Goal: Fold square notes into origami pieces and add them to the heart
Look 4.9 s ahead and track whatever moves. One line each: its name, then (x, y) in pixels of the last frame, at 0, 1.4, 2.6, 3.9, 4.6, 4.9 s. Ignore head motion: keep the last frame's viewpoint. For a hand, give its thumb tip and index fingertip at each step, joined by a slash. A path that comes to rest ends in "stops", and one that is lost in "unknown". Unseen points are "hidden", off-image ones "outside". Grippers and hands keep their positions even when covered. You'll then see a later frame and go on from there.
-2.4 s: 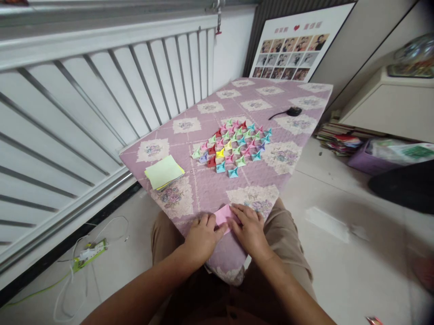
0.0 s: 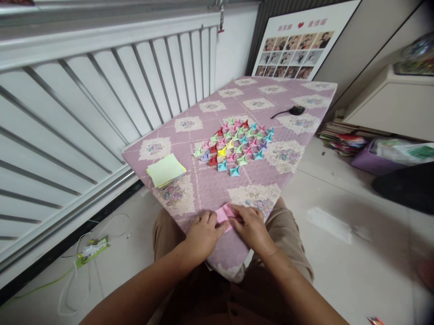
left hand: (218, 232)/(226, 222) (217, 229)/(227, 220) (217, 234)/(227, 225) (215, 233)/(224, 228) (222, 221)/(221, 216) (221, 221)/(222, 219)
right hand: (233, 216)/(229, 206) (236, 225)/(229, 222) (236, 240)/(229, 223) (235, 219)/(237, 212) (235, 220)/(236, 210) (234, 220)/(234, 218)

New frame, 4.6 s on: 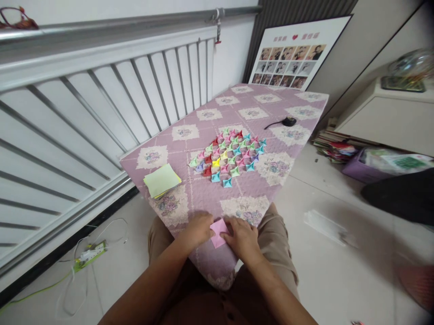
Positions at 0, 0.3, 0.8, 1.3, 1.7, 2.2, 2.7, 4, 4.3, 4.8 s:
pink square note paper: (219, 232) (218, 234) (214, 225) (214, 230) (214, 229) stops
left hand: (213, 232)/(212, 227) (212, 232)/(212, 230) (209, 223)/(209, 224) (210, 232)/(209, 234) (206, 234)/(206, 236) (208, 230)/(204, 231) (209, 228)/(203, 229) (203, 230)/(200, 230) (209, 234)/(211, 230) (218, 251)/(217, 232)
right hand: (225, 232)/(226, 222) (223, 232)/(224, 229) (218, 223)/(219, 227) (217, 234)/(216, 234) (224, 234)/(224, 235) (222, 229)/(228, 235) (223, 228)/(228, 234) (216, 238)/(212, 227) (217, 237)/(212, 227) (220, 233)/(213, 226)

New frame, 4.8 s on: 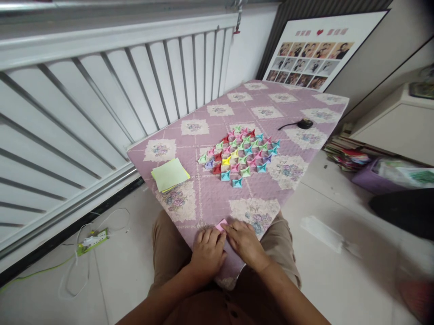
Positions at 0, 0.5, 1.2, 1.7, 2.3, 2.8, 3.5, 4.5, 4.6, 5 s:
left hand: (225, 252)/(225, 232) (225, 250)/(225, 233) (223, 250)/(225, 234) (222, 251)/(225, 235) (222, 251)/(225, 235) (222, 250)/(225, 234) (213, 248)/(215, 233) (213, 233)/(215, 229) stops
right hand: (229, 234)/(221, 226) (224, 226)/(226, 227) (232, 216)/(229, 218) (230, 242)/(226, 233) (228, 249)/(226, 235) (239, 249)/(236, 238) (227, 236)/(224, 230) stops

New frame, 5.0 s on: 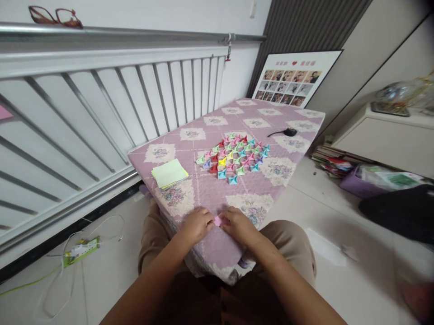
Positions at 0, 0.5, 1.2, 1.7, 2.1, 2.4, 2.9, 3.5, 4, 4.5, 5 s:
pink square note paper: (218, 221) (218, 221) (217, 216) (220, 213) (222, 220) (226, 224) (226, 231) (225, 232) (224, 233) (224, 238) (221, 235)
left hand: (213, 223)/(214, 223) (213, 223)/(214, 222) (214, 214)/(214, 215) (218, 221)/(214, 201) (217, 220)/(215, 218) (217, 224)/(219, 219) (220, 231)/(226, 229) (217, 233)/(220, 233) (214, 234)/(215, 237) (215, 241)/(215, 242) (221, 246)/(222, 241)
right hand: (224, 224)/(220, 220) (224, 224)/(219, 221) (222, 216)/(221, 218) (224, 211)/(223, 216) (222, 220)/(220, 221) (223, 223)/(221, 222) (225, 229)/(222, 229) (226, 226)/(225, 227) (224, 227)/(223, 225) (228, 244)/(225, 250) (226, 243)/(224, 249)

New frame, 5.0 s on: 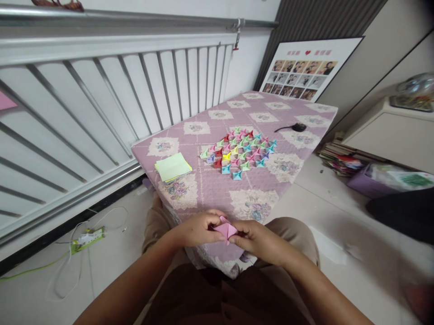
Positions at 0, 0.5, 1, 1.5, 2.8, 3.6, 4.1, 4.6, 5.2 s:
pink square note paper: (226, 230) (224, 217) (223, 219) (225, 224) (229, 221) (233, 213) stops
left hand: (225, 240)/(227, 236) (221, 222)/(221, 215) (220, 222)/(217, 203) (224, 229)/(230, 224) (223, 227)/(222, 235) (225, 210)/(228, 208) (229, 211)/(230, 209) stops
right hand: (231, 238)/(228, 244) (223, 221)/(226, 228) (226, 219)/(228, 224) (230, 217)/(232, 211) (231, 211)/(232, 221) (237, 205)/(234, 207) (238, 212)/(237, 205) (239, 211)/(239, 209) (238, 210)/(238, 211)

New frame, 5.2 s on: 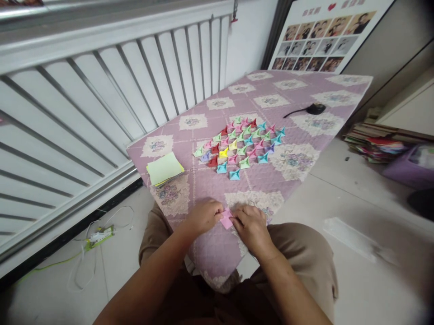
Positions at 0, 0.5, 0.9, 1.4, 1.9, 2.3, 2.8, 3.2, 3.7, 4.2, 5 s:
left hand: (221, 215)/(222, 216) (221, 215)/(221, 218) (218, 219)/(218, 221) (220, 234)/(227, 223) (219, 235)/(226, 223) (219, 236)/(227, 224) (217, 236)/(229, 228) (220, 224)/(224, 225) (220, 219)/(221, 215) (219, 219)/(223, 216) (221, 222)/(223, 223)
right hand: (232, 217)/(233, 217) (233, 217)/(233, 221) (234, 222)/(230, 221) (238, 227)/(231, 219) (239, 228)/(233, 219) (240, 225)/(237, 218) (234, 218)/(234, 215) (234, 219)/(233, 212) (234, 221)/(234, 213) stops

